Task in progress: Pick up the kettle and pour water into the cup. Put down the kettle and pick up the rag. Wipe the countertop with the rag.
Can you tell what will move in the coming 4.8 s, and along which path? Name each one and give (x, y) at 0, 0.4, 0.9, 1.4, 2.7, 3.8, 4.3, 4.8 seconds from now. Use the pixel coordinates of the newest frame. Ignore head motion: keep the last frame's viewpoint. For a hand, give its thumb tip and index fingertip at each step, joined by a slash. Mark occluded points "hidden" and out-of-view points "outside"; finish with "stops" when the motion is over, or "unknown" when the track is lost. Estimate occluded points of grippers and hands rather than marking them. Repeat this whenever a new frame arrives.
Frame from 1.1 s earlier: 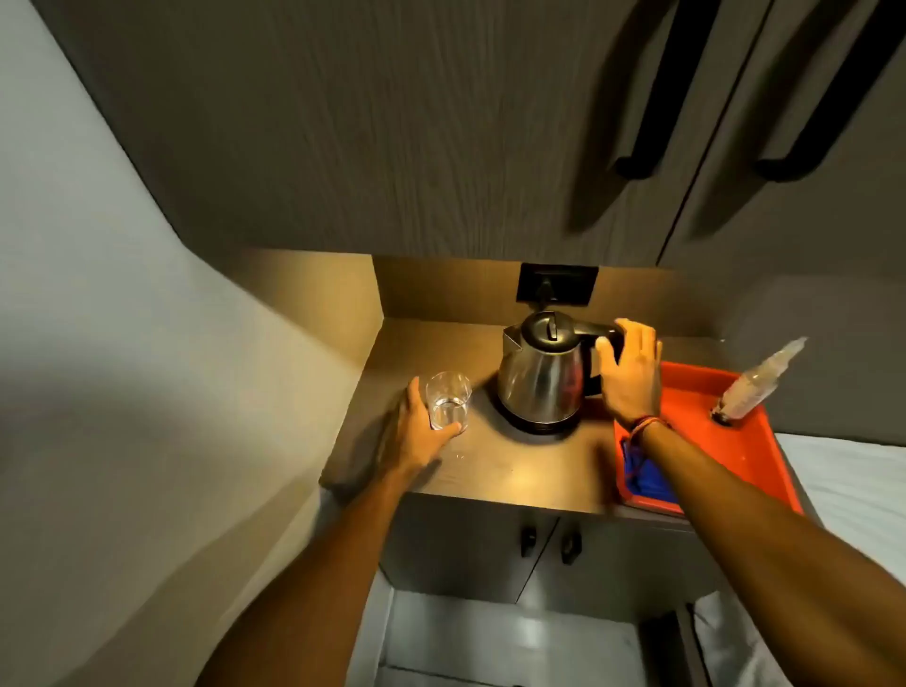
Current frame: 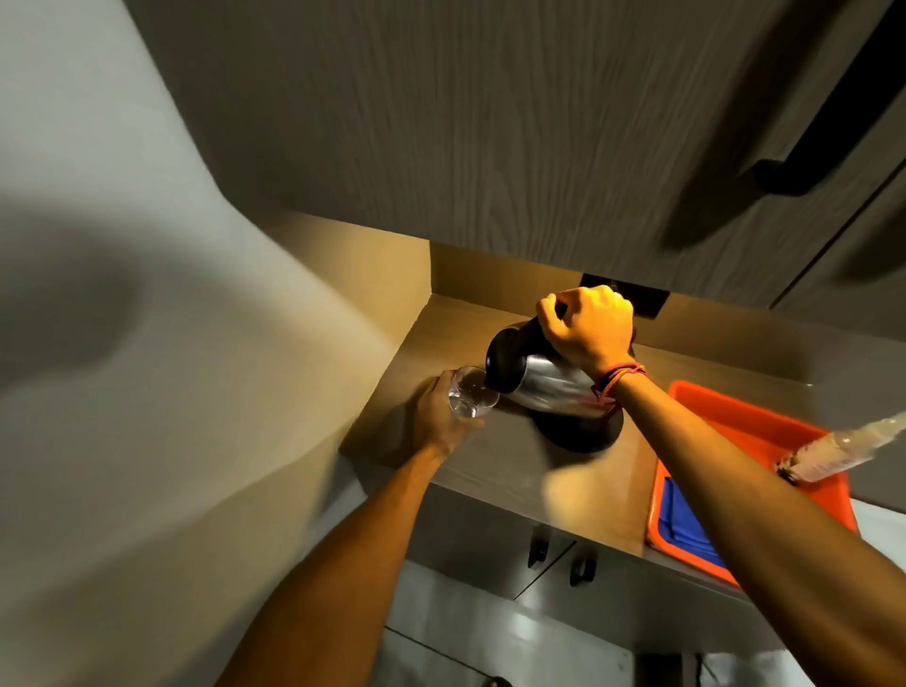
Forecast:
steel electric kettle: (555, 374) (541, 365) (541, 367) (538, 365) (591, 386) stops
folded blue rag: (685, 521) (685, 521) (685, 521) (685, 521) (685, 521) (703, 507) (549, 484) (520, 475)
left hand: (490, 419)/(468, 380) (481, 422)/(460, 382) (479, 428)/(457, 389) (479, 434)/(459, 395) (493, 407)/(456, 368) (642, 510)/(632, 488) (535, 481)/(526, 491) (487, 420)/(443, 378)
right hand: (549, 295)/(568, 327) (519, 297)/(541, 325) (502, 312)/(526, 331) (498, 315)/(523, 335) (683, 352)/(667, 365) (722, 497)/(730, 484) (567, 466)/(573, 456) (510, 487)/(527, 446)

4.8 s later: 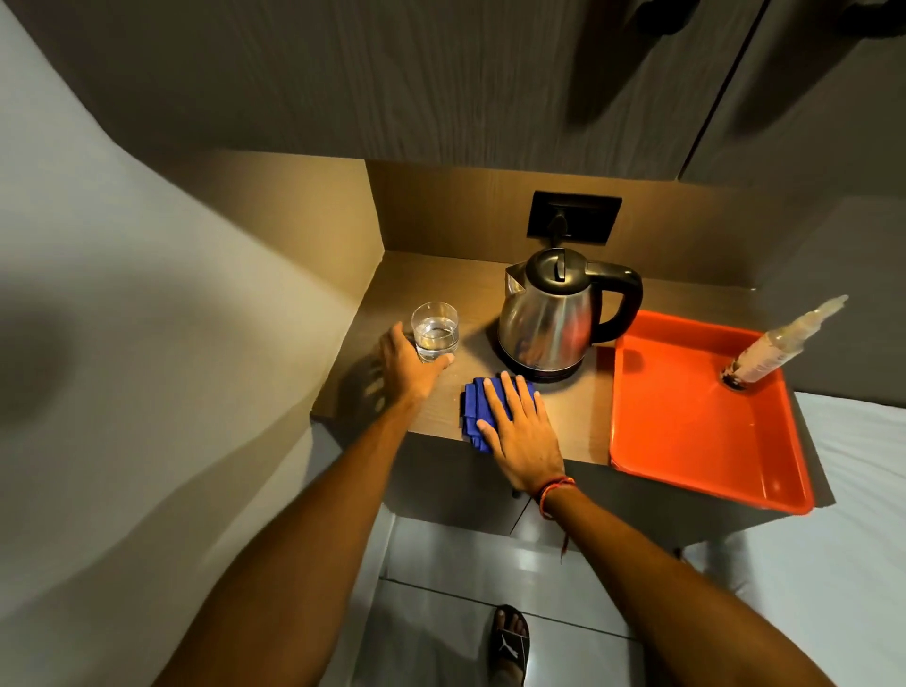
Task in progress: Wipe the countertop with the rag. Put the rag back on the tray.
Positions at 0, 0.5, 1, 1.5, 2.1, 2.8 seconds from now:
clear drinking glass: (435, 331) (425, 324) (365, 317) (402, 332) (451, 335) (453, 345)
folded blue rag: (491, 409) (468, 397) (436, 343) (463, 398) (517, 416) (612, 402)
left hand: (452, 362)/(404, 327) (449, 342)/(410, 316) (392, 333)/(348, 307) (424, 351)/(388, 319) (474, 360)/(430, 327) (601, 394)/(595, 393)
right hand: (482, 421)/(494, 381) (451, 412)/(460, 371) (416, 354)/(426, 322) (450, 418)/(455, 377) (538, 400)/(542, 389) (641, 401)/(652, 393)

